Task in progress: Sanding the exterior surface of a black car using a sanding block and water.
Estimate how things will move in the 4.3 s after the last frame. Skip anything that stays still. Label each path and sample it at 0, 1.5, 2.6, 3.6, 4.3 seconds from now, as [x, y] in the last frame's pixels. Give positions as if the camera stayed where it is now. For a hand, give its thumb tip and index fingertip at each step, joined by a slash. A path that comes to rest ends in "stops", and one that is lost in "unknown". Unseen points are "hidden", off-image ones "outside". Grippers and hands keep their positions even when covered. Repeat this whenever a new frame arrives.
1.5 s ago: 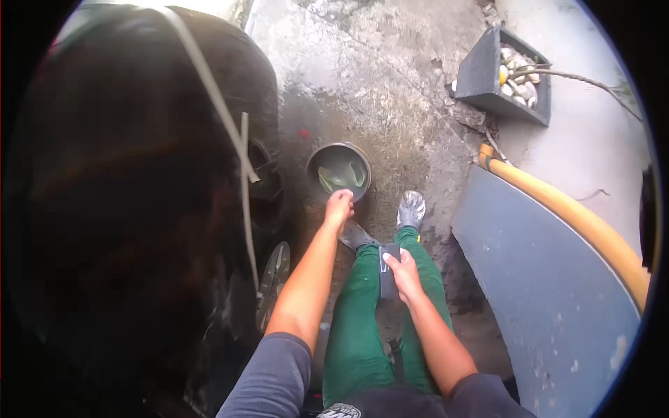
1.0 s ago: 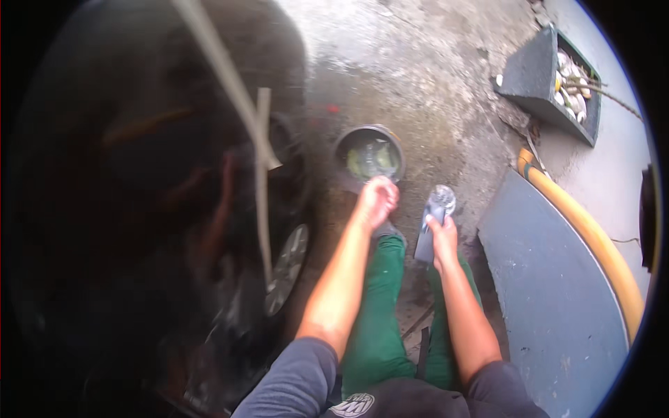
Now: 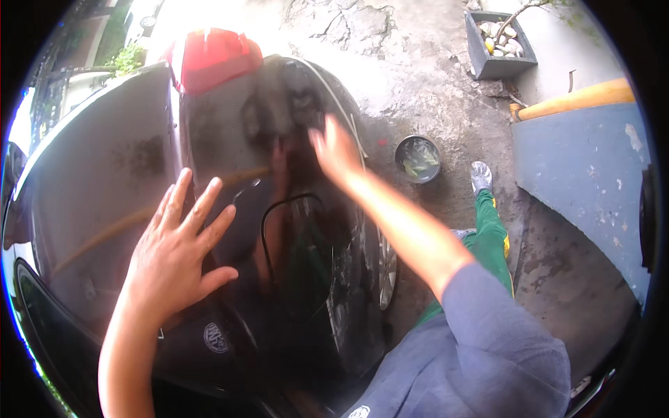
black sanding block: [318, 126] [328, 212] [341, 166] [331, 148] [340, 231]
left hand: [229, 276]/[226, 211] [219, 277]/[216, 212] [217, 277]/[220, 209] [211, 272]/[217, 210] [211, 275]/[218, 210]
right hand: [312, 132]/[325, 123] [324, 219]/[337, 205] [333, 175]/[346, 164] [325, 154]/[339, 146] [334, 238]/[344, 225]

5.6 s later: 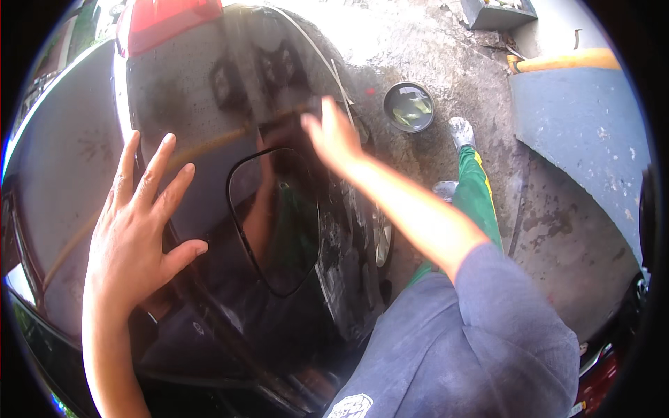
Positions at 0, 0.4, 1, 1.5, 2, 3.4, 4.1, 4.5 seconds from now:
black sanding block: [313, 111] [318, 141] [315, 92] [318, 107] [319, 128] [337, 166] [309, 84] [298, 49]
left hand: [186, 251]/[179, 172] [186, 255]/[179, 175] [185, 251]/[181, 171] [185, 251]/[177, 172] [190, 250]/[175, 176] [178, 256]/[172, 183] [210, 244]/[175, 192] [227, 237]/[184, 201]
right hand: [306, 118]/[321, 109] [312, 152]/[326, 136] [305, 96]/[324, 90] [311, 114]/[327, 107] [313, 137]/[328, 129] [324, 149]/[335, 136] [305, 97]/[317, 93] [297, 70]/[309, 65]

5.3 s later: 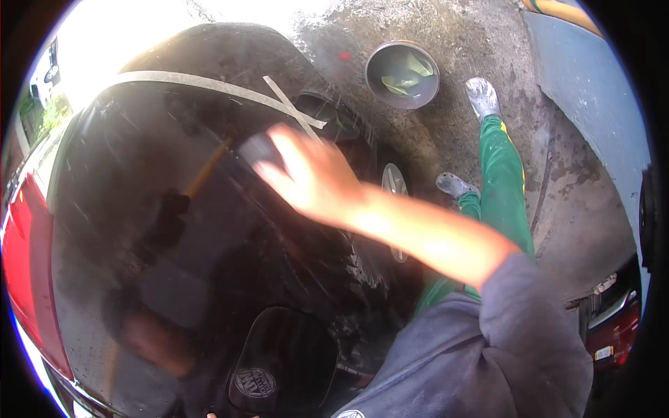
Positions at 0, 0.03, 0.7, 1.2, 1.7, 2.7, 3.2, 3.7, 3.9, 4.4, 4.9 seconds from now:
black sanding block: [259, 152] [236, 121] [275, 195] [303, 225] [311, 211] [277, 192] [342, 235] [470, 81] [454, 65] [432, 25] [396, 50]
right hand: [261, 168]/[273, 146] [238, 140]/[252, 118] [279, 206]/[290, 184] [294, 222]/[302, 201] [304, 216]/[310, 192] [274, 198]/[283, 172] [345, 243]/[355, 223] [464, 67]/[473, 57] [437, 54]/[442, 45] [417, 15]/[414, 4] [380, 44]/[376, 33]

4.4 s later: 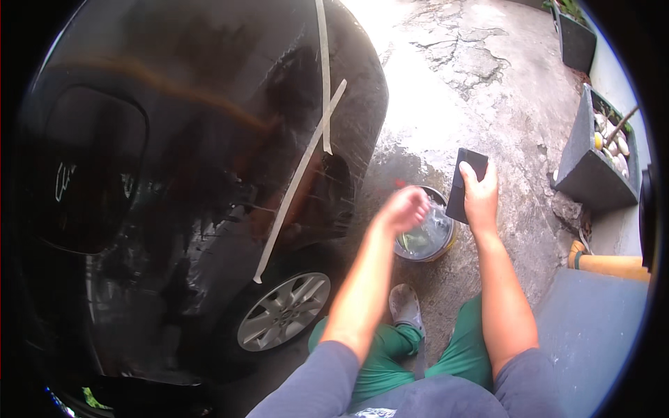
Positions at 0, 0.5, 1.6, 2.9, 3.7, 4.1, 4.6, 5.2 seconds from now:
black sanding block: [465, 186] [418, 177] [416, 177] [408, 175] [418, 175] [420, 176] [420, 177] [391, 198]
left hand: [420, 192]/[421, 200] [219, 139]/[216, 84] [280, 146]/[280, 94] [275, 162]/[280, 112] [256, 231]/[256, 176] [239, 272]/[235, 220] [243, 198]/[245, 144] [300, 269]/[276, 227]
right hand: [462, 164]/[469, 159] [412, 157]/[418, 153] [410, 157]/[416, 150] [403, 157]/[419, 143] [413, 155]/[422, 142] [414, 156]/[424, 141] [415, 158]/[425, 142] [384, 205]/[385, 198]

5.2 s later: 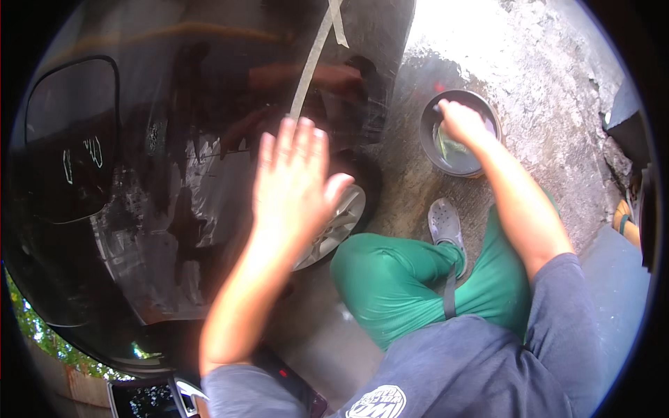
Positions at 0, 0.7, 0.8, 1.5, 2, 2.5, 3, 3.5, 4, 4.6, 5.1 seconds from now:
black sanding block: [452, 111] [456, 115] [458, 117] [466, 124] [473, 128] [456, 129] [460, 131] [454, 139] [407, 89] [328, 30] [307, 97]
dark sandpaper sheet: hidden hidden hidden [438, 107] [433, 113] [437, 121] [442, 122] [430, 124] hidden hidden hidden
left hand: [347, 176]/[319, 129] [448, 168]/[434, 145] [449, 164]/[438, 143] [432, 124]/[434, 113] [423, 108]/[433, 110] [429, 115]/[439, 116] [439, 120]/[446, 112] [432, 132]/[432, 127] [122, 260]/[106, 245] [144, 256]/[120, 241] [146, 257]/[123, 240]
right hand: [444, 118]/[445, 110] [458, 174]/[462, 167] [458, 167]/[459, 159] [462, 102]/[456, 94] [471, 107]/[465, 100] [448, 122]/[452, 112] [455, 119]/[453, 107] [436, 135]/[437, 121] [448, 152]/[456, 145] [309, 12]/[333, 16] [293, 67]/[317, 62]

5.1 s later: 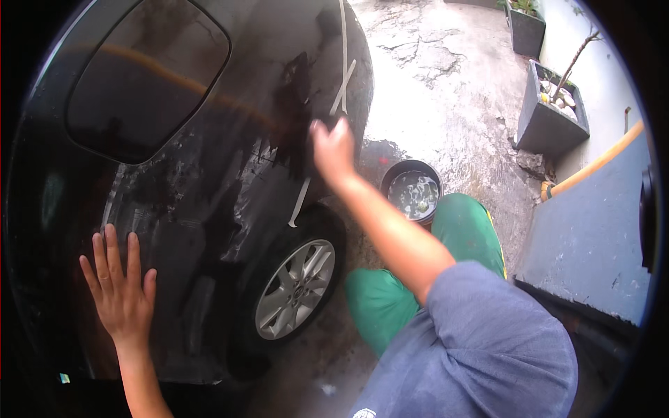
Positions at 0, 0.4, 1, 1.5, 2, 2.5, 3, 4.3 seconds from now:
black sanding block: [322, 143] [319, 157] [319, 159] [326, 144] [343, 112] [330, 138] [321, 150] [343, 84]
right hand: [319, 117]/[332, 119] [316, 129]/[328, 129] [314, 137]/[325, 136] [321, 120]/[332, 123] [335, 98]/[346, 104] [325, 119]/[337, 123] [320, 117]/[332, 117] [326, 72]/[341, 77]

